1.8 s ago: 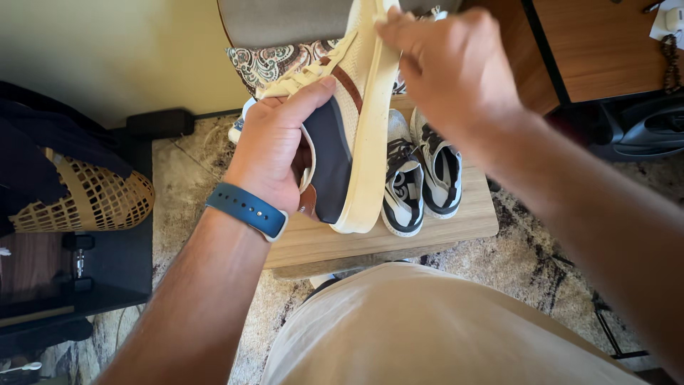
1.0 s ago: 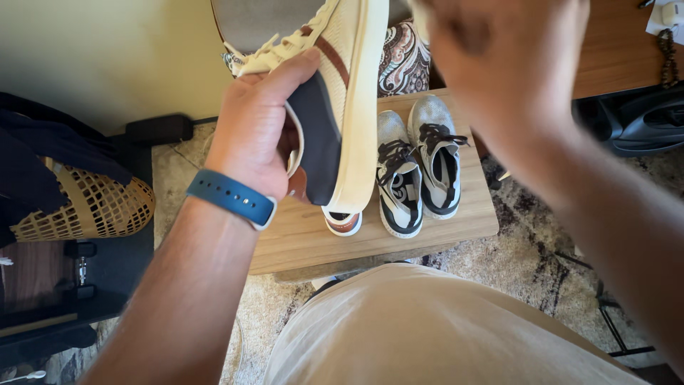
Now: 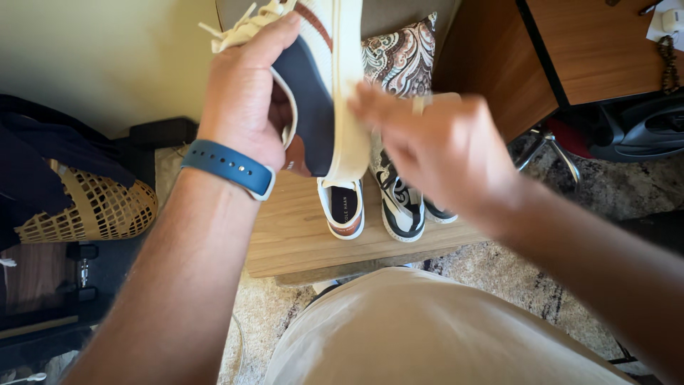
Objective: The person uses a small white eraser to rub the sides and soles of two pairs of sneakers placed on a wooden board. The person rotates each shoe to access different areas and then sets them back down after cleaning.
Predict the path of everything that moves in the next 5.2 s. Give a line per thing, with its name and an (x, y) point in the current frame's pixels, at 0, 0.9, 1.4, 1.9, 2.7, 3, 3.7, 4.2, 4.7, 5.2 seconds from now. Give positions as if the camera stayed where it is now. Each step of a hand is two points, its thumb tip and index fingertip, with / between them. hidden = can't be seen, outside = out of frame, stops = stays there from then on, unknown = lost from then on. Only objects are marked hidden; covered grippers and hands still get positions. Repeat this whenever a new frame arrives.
cream sneaker with navy and brown panels: (315, 59) (314, 62) (332, 65) (337, 81) (336, 52) (342, 55) (330, 75) (349, 80) (345, 84) (358, 85)
small white cleaning wad: (378, 125) (416, 61) hidden hidden (367, 103) hidden hidden hidden hidden hidden
left hand: (290, 25)/(295, 32) (290, 21)/(295, 26) (311, 28)/(319, 41) (322, 34)/(327, 48) (302, 5)/(311, 20) (305, 2)/(313, 16) (290, 22)/(302, 36) (336, 49)/(346, 47) (316, 25)/(329, 42) (329, 20)/(339, 46)
right hand: (392, 128)/(358, 106) (436, 66)/(429, 45) unknown

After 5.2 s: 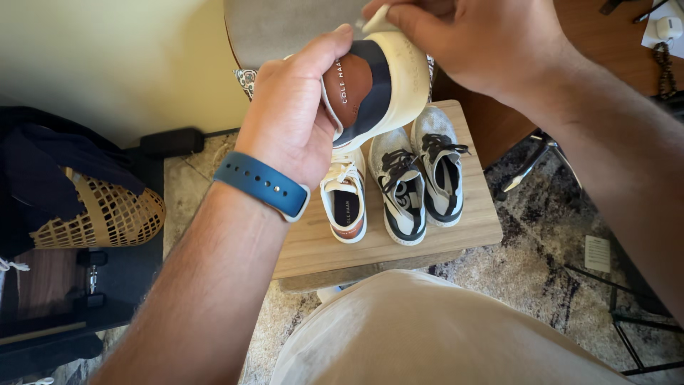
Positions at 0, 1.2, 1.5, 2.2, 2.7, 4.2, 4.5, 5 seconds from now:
cream sneaker with navy and brown panels: (366, 91) (345, 111) (325, 103) (312, 152) (308, 154) (303, 137) stops
small white cleaning wad: hidden hidden (357, 51) (329, 43) (310, 62) hidden (359, 111) (365, 119)
left hand: (339, 29)/(347, 53) (336, 80)/(343, 79) (310, 25)/(314, 31) (262, 62)/(255, 75) (250, 56)/(239, 72) (226, 30)/(221, 52) (223, 31)/(216, 51) (228, 38)/(222, 59)

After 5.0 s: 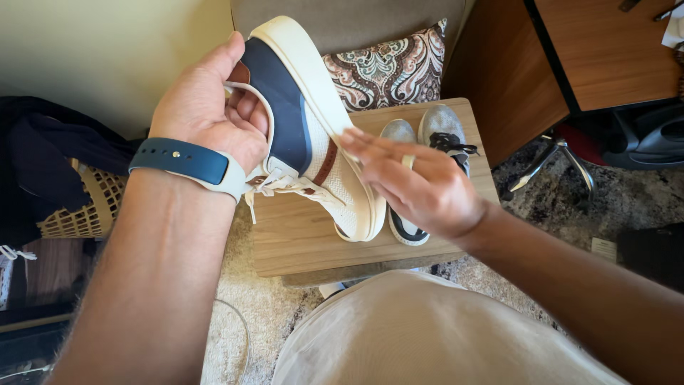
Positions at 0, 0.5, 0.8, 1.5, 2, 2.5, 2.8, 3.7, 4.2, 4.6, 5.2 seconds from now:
cream sneaker with navy and brown panels: (309, 139) (312, 131) (323, 120) (302, 119) (325, 115) (307, 114) (307, 114) (319, 106) (329, 126) (326, 138) (310, 138)
small white cleaning wad: (371, 122) (377, 129) (357, 93) (363, 164) (339, 71) (378, 109) (370, 123) (414, 113) (431, 109) (346, 69) (390, 130)
left hand: (233, 40)/(227, 62) (232, 32)/(230, 56) (241, 14)/(235, 37) (234, 7)/(248, 24) (217, 25)/(234, 33) (193, 29)/(208, 35) (195, 26)/(211, 33) (185, 32)/(203, 40) (322, 109)/(320, 99) (330, 125)/(330, 108) (292, 111)/(298, 110)
right hand: (366, 171)/(377, 172) (393, 139)/(377, 118) (373, 109)/(379, 118) (385, 184)/(391, 187) (363, 67)/(376, 86) (393, 110)/(396, 115) (390, 122)/(370, 110) (431, 144)/(428, 140) (448, 117)/(459, 112) (368, 63)/(365, 39) (414, 121)/(427, 132)

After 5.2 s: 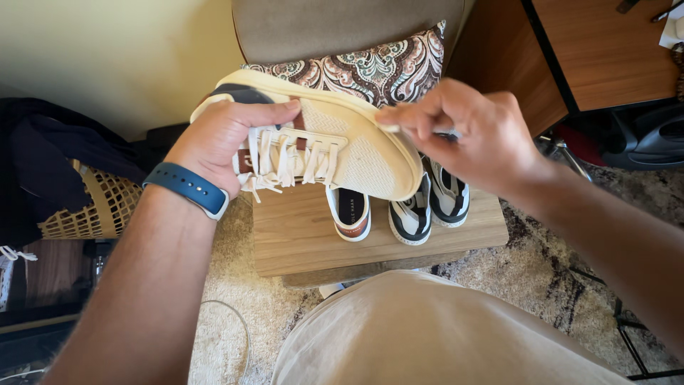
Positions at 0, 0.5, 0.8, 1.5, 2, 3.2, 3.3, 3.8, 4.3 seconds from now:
cream sneaker with navy and brown panels: (310, 134) (313, 125) (306, 130) (311, 132) (314, 124) (311, 120) (314, 121) (348, 127) (355, 138)
small white cleaning wad: (389, 126) (366, 92) (404, 136) (399, 113) (413, 103) (407, 92) (412, 93) (431, 79) (413, 116)
left hand: (293, 107)/(298, 106) (293, 94)/(299, 99) (288, 100)/(293, 100) (280, 100)/(289, 104) (278, 98)/(290, 101) (288, 83)/(295, 85) (290, 86)/(298, 89) (314, 113)/(334, 107) (316, 138)/(337, 127)
right hand: (413, 117)/(426, 128) (395, 85)/(402, 88) (426, 127)/(425, 130) (424, 108)/(433, 115) (426, 116)/(436, 128) (420, 88)/(429, 102) (423, 98)/(434, 113) (438, 93)/(454, 95) (414, 127)/(441, 126)

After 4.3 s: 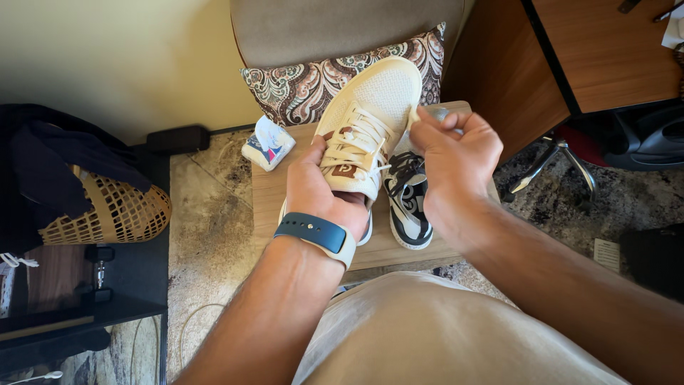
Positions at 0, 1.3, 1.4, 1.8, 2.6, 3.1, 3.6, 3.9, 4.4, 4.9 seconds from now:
cream sneaker with navy and brown panels: (355, 137) (323, 121) (324, 121) (313, 123) (323, 89) (341, 81) (344, 65) (346, 71) (347, 73) (331, 65)
small white cleaning wad: (414, 115) (364, 82) (352, 90) (323, 121) (421, 70) (413, 72) (355, 91) (392, 39) (395, 53) (361, 153)
left hand: (316, 138)/(338, 126) (374, 124)/(369, 119) (377, 130)/(368, 122) (377, 141)/(369, 144) (373, 130)/(362, 104) (303, 84)/(315, 58) (289, 49)/(305, 32) (292, 49)/(307, 32) (294, 52)/(303, 39) (272, 36)/(284, 25)
right hand: (415, 126)/(442, 125) (375, 84)/(389, 48) (367, 83)/(382, 51) (348, 114)/(349, 93) (434, 74)/(465, 50) (430, 75)/(461, 57) (377, 110)/(394, 119) (411, 49)/(429, 44) (411, 71)/(428, 64) (379, 158)/(393, 165)

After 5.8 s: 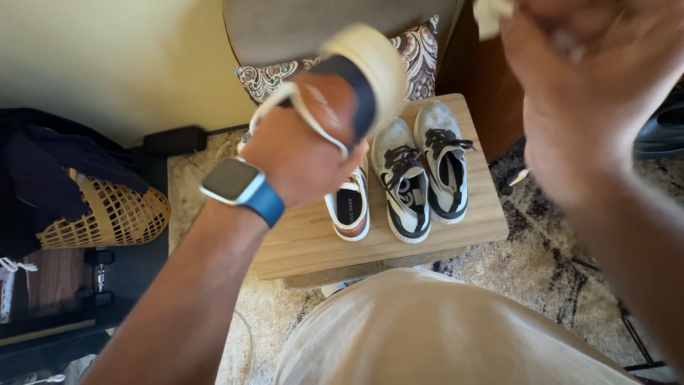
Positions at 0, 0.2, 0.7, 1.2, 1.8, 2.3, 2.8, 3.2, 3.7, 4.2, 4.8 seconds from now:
cream sneaker with navy and brown panels: (333, 102) (347, 99) (340, 105) (323, 127) (297, 195) (299, 171) (302, 170) (297, 177) stops
small white cleaning wad: (491, 15) (406, 18) (371, 114) (353, 135) (438, 171) (435, 172) (426, 176) (423, 171) (378, 177) (346, 176) (391, 133)
white and blue tissue pack: hidden (261, 135) (261, 135) (261, 135) (261, 135) (261, 135) (261, 135) (261, 135) (262, 131) (251, 119) (273, 77)
left hand: (357, 143)/(327, 129) (372, 152)/(353, 141) (363, 153)/(354, 147) (353, 168)/(346, 167) (270, 195)/(266, 203) (282, 196)/(280, 198) (319, 210)/(317, 219) (266, 173)/(261, 180) (256, 139)/(258, 144) (234, 128)/(253, 138) (214, 128)/(271, 131)
right hand: (511, 27)/(540, 10) (428, 21)/(440, 3) (373, 146)/(377, 133) (358, 168)/(363, 165) (452, 183)/(461, 183) (448, 183)/(457, 182) (436, 179)/(448, 173) (431, 175)/(444, 170) (390, 174)/(383, 169) (355, 166)/(353, 169) (380, 92)/(372, 128)

